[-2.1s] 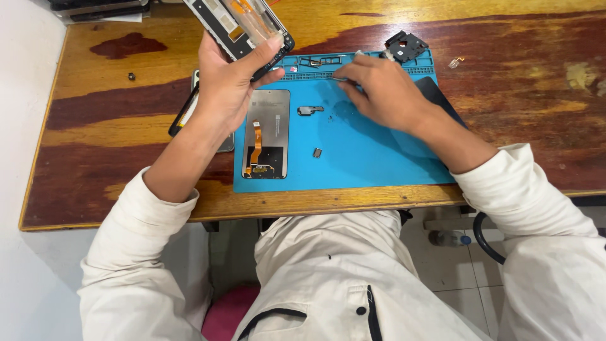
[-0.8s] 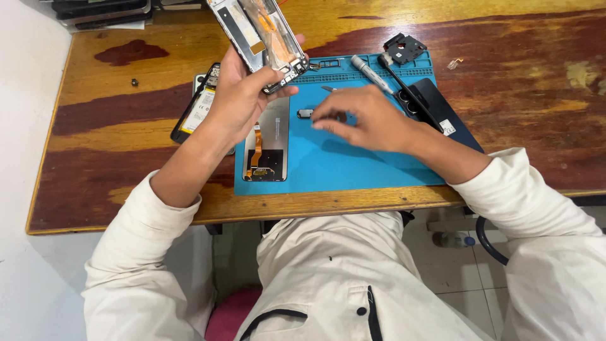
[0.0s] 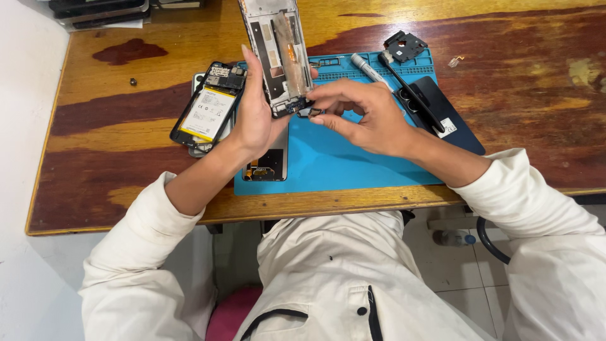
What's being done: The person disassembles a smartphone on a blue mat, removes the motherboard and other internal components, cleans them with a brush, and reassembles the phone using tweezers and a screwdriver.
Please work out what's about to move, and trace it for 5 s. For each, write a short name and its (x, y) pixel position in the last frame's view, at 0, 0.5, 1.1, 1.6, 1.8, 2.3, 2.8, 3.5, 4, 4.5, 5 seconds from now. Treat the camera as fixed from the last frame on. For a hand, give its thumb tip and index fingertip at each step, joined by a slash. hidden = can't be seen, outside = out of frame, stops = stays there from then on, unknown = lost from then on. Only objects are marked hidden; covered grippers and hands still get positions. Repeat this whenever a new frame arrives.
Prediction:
silver phone midframe with orange flex cable: (277, 51) (286, 56) (289, 59) (285, 61) (284, 61) (284, 67) (290, 70) (290, 71) (290, 71) (291, 70) (305, 74)
small gray rectangular phone component: (310, 111) (315, 111) hidden hidden hidden (299, 130) (300, 131) (298, 131) (298, 132) hidden hidden
left hand: (245, 51)/(307, 58) (257, 58)/(318, 73) (263, 68)/(325, 73) (260, 71)/(327, 77) (261, 70)/(327, 78) (256, 87)/(322, 86) (259, 84)/(325, 90) (259, 84)/(325, 92) (260, 84)/(325, 90) (263, 91)/(307, 75) (277, 98)/(308, 78)
right hand: (318, 121)/(310, 95) (319, 119)/(313, 103) (320, 118)/(313, 109) (317, 130)/(313, 122) (316, 129)/(314, 121) (314, 138)/(310, 129) (315, 137)/(309, 129) (309, 138)/(307, 128) (311, 138)/(308, 129) (309, 144)/(304, 133) (310, 147)/(310, 137)

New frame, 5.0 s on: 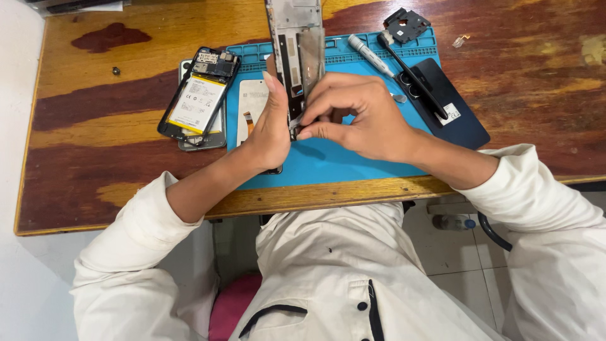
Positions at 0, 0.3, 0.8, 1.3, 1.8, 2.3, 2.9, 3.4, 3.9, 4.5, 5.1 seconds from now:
silver phone midframe with orange flex cable: (297, 57) (299, 56) (292, 51) (277, 49) (283, 35) (276, 24) (249, 1) (253, 11) (264, 16) (289, 25) (289, 28)
small gray rectangular phone component: hidden hidden hidden (285, 115) hidden hidden (250, 78) (244, 81) (261, 78) hidden hidden
left hand: (268, 84)/(301, 61) (279, 87)/(294, 54) (267, 71)/(314, 67) (246, 56)/(314, 70) (251, 48)/(323, 60) (246, 41)/(320, 49) (206, 8)/outside (232, 14)/(277, 6) (251, 22)/outside (281, 57)/(287, 13) (280, 61)/(288, 19)
right hand: (304, 136)/(304, 124) (303, 138)/(308, 128) (304, 126)/(303, 115) (311, 131)/(292, 115) (317, 126)/(299, 106) (310, 122)/(288, 100) (337, 59)/(336, 35) (322, 95)/(316, 77) (322, 85)/(323, 78) (317, 89)/(308, 78) (317, 94)/(300, 81)

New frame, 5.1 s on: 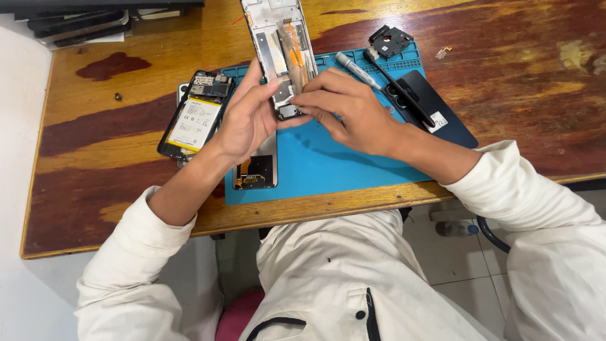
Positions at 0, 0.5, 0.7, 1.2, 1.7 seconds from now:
left hand: (273, 83)/(279, 43) (284, 95)/(280, 42) (289, 102)/(284, 44) stops
right hand: (310, 112)/(293, 101) (306, 109)/(294, 96) (303, 112)/(296, 91) (306, 89)/(315, 52) (312, 75)/(322, 79)

